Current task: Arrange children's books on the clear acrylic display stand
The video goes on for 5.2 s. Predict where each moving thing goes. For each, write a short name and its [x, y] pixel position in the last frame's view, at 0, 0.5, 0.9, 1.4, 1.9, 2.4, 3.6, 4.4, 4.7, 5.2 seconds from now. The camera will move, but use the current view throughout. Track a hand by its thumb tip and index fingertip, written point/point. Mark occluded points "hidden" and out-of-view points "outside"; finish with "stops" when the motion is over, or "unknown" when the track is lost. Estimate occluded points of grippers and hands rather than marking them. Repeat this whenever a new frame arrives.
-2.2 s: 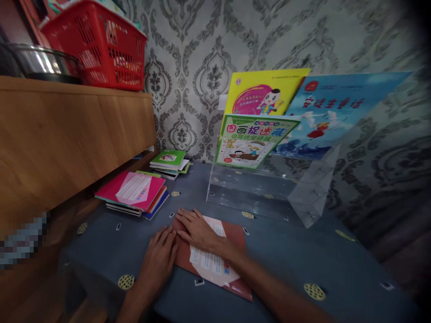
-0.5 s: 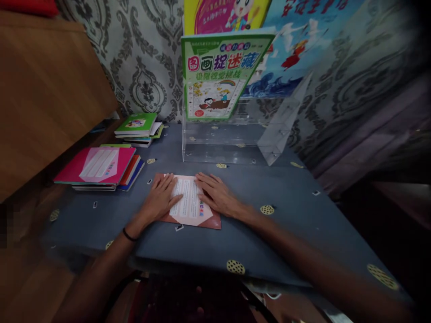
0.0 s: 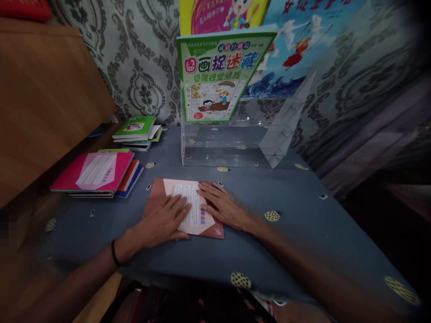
brown-bordered picture book: [185, 207] [182, 195] [181, 197] [163, 185] [157, 216] [187, 207] stops
left hand: [189, 238]/[192, 209] [171, 193]/[166, 205] [157, 181]/[161, 181] [134, 176]/[137, 176] [136, 201]/[134, 201] [158, 196]/[152, 208] [160, 190]/[163, 183] [193, 185]/[197, 178] stops
right hand: [201, 205]/[194, 193] [211, 192]/[207, 175] [204, 191]/[206, 197] [181, 168]/[192, 177] [177, 212]/[186, 216] [201, 195]/[210, 201] [185, 185]/[180, 177] [211, 209]/[200, 203] [214, 218]/[203, 213] [173, 278]/[162, 266]

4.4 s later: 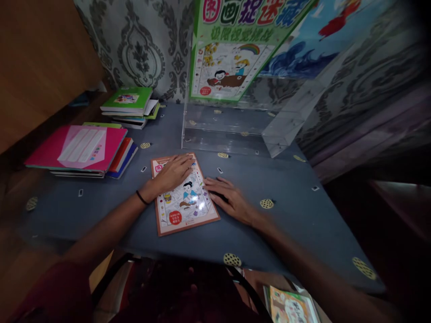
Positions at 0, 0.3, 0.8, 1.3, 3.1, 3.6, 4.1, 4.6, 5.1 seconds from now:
brown-bordered picture book: [183, 192] [183, 192] [183, 192] [183, 192] hidden hidden [203, 169] [206, 170] [247, 45]
right hand: [209, 195]/[198, 188] [212, 203]/[201, 198] [169, 259]/[158, 248] [206, 244]/[192, 238] unknown

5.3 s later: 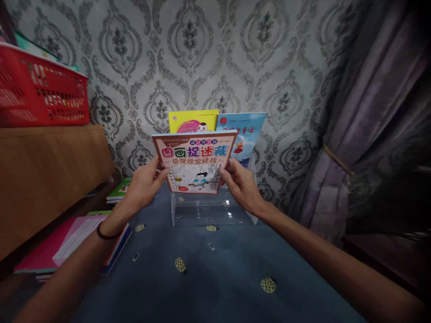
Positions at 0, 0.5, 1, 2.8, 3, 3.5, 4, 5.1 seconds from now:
brown-bordered picture book: [195, 165] [189, 237] [190, 227] [195, 160] stops
left hand: [168, 169]/[167, 166] [166, 240]/[168, 236] [166, 230]/[166, 223] [174, 162]/[173, 157] [174, 165]/[174, 159] [175, 165]/[174, 162] [176, 164]/[173, 161] [175, 161]/[172, 159]
right hand: [217, 170]/[215, 172] [212, 239]/[206, 234] [211, 228]/[209, 226] unknown

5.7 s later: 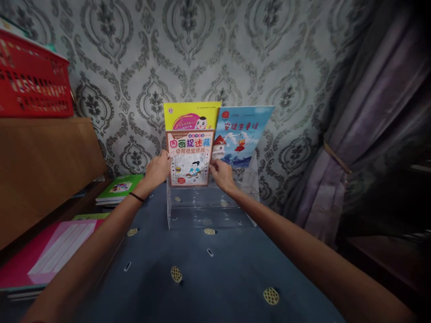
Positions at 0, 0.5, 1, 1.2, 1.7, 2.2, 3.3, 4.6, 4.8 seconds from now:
right hand: [210, 166]/[207, 166] [212, 168]/[207, 167] [212, 168]/[207, 168] [213, 169]/[207, 168] [212, 170]/[208, 170] [212, 169]/[208, 168] [211, 171]/[207, 171] [211, 194]/[207, 188] [198, 236]/[191, 236]

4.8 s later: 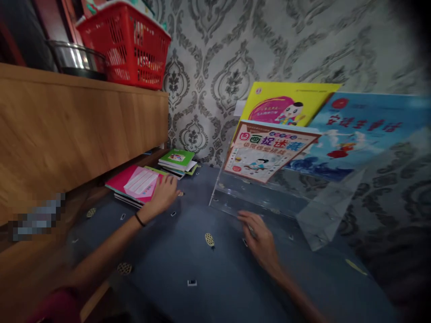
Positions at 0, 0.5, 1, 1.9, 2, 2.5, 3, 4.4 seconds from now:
pink book: [137, 183] [139, 182] [154, 193] [199, 240] stops
left hand: [178, 190]/[177, 182] [153, 198]/[151, 187] [176, 214]/[173, 207] [192, 238]/[192, 230] [178, 221]/[181, 214] [174, 212]/[180, 210] [172, 213]/[179, 210] [155, 246]/[165, 235]
right hand: [244, 222]/[235, 219] [212, 234]/[203, 237] [210, 231]/[204, 225] [228, 239]/[226, 228] [231, 239]/[227, 231] [164, 267]/[160, 256] [157, 249]/[153, 248] [164, 238]/[162, 239]

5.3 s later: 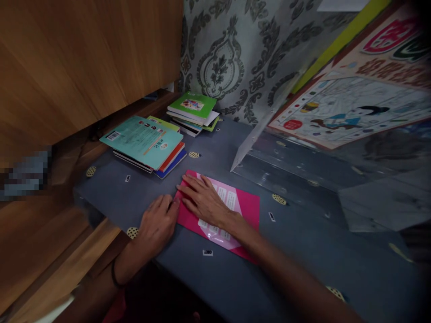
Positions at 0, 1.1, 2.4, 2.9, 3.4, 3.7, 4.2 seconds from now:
left hand: [175, 206]/[178, 204] [185, 183]/[192, 174] [190, 185]/[204, 175] [191, 184]/[204, 177] [210, 186]/[213, 178] [208, 185]/[214, 178] [205, 184]/[212, 177]
right hand: [182, 197]/[177, 187] [190, 185]/[184, 171] [197, 193]/[198, 177] [205, 199]/[209, 182] [218, 206]/[221, 187] [228, 210]/[230, 191] [246, 210]/[244, 193]

